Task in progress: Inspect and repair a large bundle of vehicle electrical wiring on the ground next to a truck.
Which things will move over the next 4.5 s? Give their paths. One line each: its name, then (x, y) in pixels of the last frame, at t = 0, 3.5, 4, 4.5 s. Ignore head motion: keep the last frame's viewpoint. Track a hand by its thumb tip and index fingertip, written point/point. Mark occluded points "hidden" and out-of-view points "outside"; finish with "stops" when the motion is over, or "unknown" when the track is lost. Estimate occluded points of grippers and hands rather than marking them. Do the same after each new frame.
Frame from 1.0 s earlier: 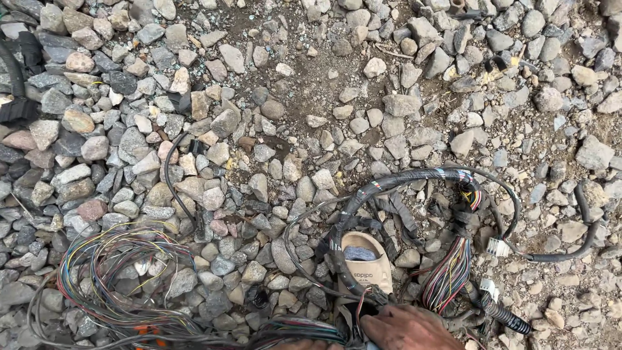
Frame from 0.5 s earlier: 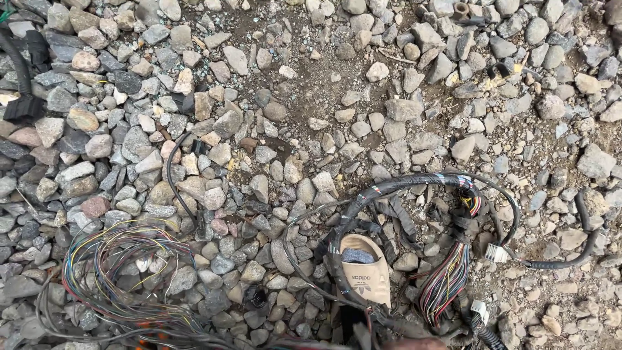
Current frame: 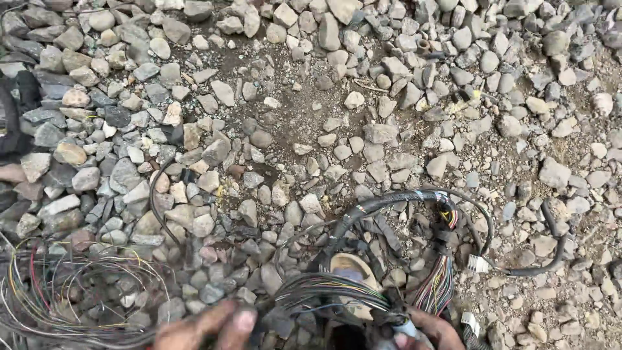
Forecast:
multicolored wiring harness with grey grommet: (355, 290) (366, 323) (364, 319) (366, 315)
left hand: (236, 316)/(225, 295) outside/(287, 324) unknown
right hand: (399, 330)/(391, 307) outside outside outside

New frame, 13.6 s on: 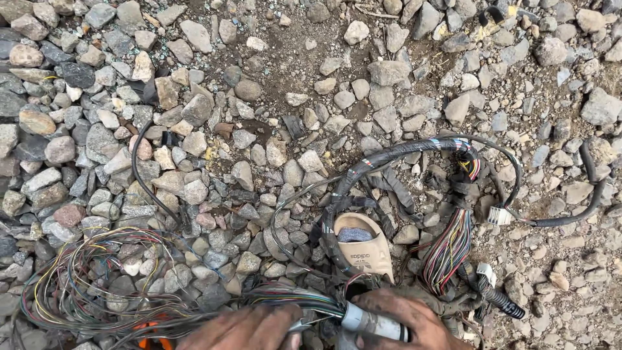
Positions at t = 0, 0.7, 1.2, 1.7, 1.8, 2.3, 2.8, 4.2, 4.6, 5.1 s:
multicolored wiring harness with grey grommet: (355, 282) (366, 273) (368, 269) (366, 264) (367, 275) (369, 270) stops
long silver utility knife: (294, 327) (207, 303) (209, 289) (164, 318) (187, 319) (211, 299) (207, 295) (198, 283) (203, 292) (212, 291)
left hand: (289, 331)/(286, 306) (315, 338)/(322, 319) (320, 340)/(322, 316) (302, 324)/(312, 313) (299, 321)/(312, 313) (319, 336)/(321, 317) (308, 334)/(301, 315) (298, 333)/(317, 310) (304, 326)/(314, 304) (314, 332)/(321, 307)
right hand: (366, 345)/(362, 312) (360, 347)/(361, 336) (364, 346)/(371, 332) (362, 349)/(365, 339) (370, 348)/(364, 335) (365, 349)/(365, 336) (363, 348)/(360, 335) outside/(367, 336) outside/(362, 335) (361, 348)/(359, 333)

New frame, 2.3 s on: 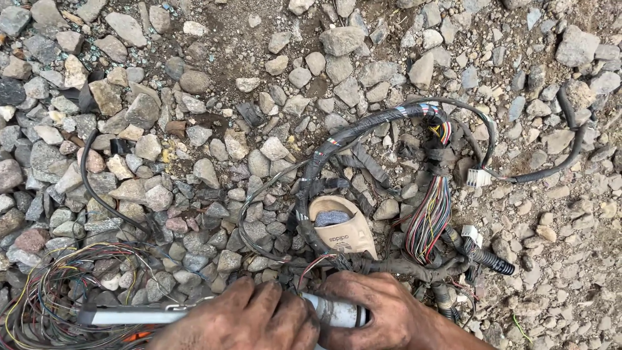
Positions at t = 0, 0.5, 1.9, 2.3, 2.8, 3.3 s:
long silver utility knife: (165, 316) (167, 309) (145, 303) (156, 310) (164, 307) (163, 308)
left hand: (290, 337)/(292, 316) (283, 333)/(275, 314) (265, 339)/(283, 311) (273, 328)/(284, 304) (283, 334)/(290, 306) (281, 331)/(282, 310)

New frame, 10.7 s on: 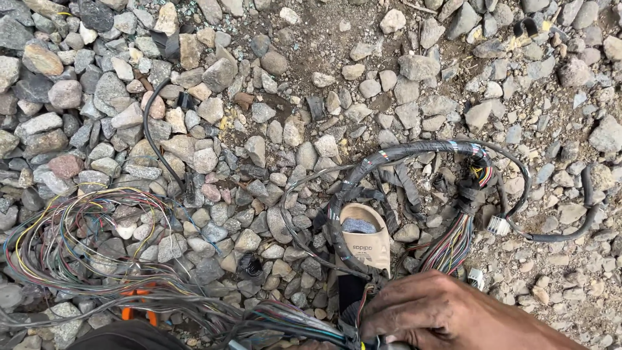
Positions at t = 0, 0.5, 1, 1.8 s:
multicolored wiring harness with grey grommet: (371, 280) (361, 263) (367, 254) (364, 266)
right hand: (398, 347)/(369, 341) (388, 332)/(397, 274) (440, 291)/(405, 261) (443, 276)/(397, 261)

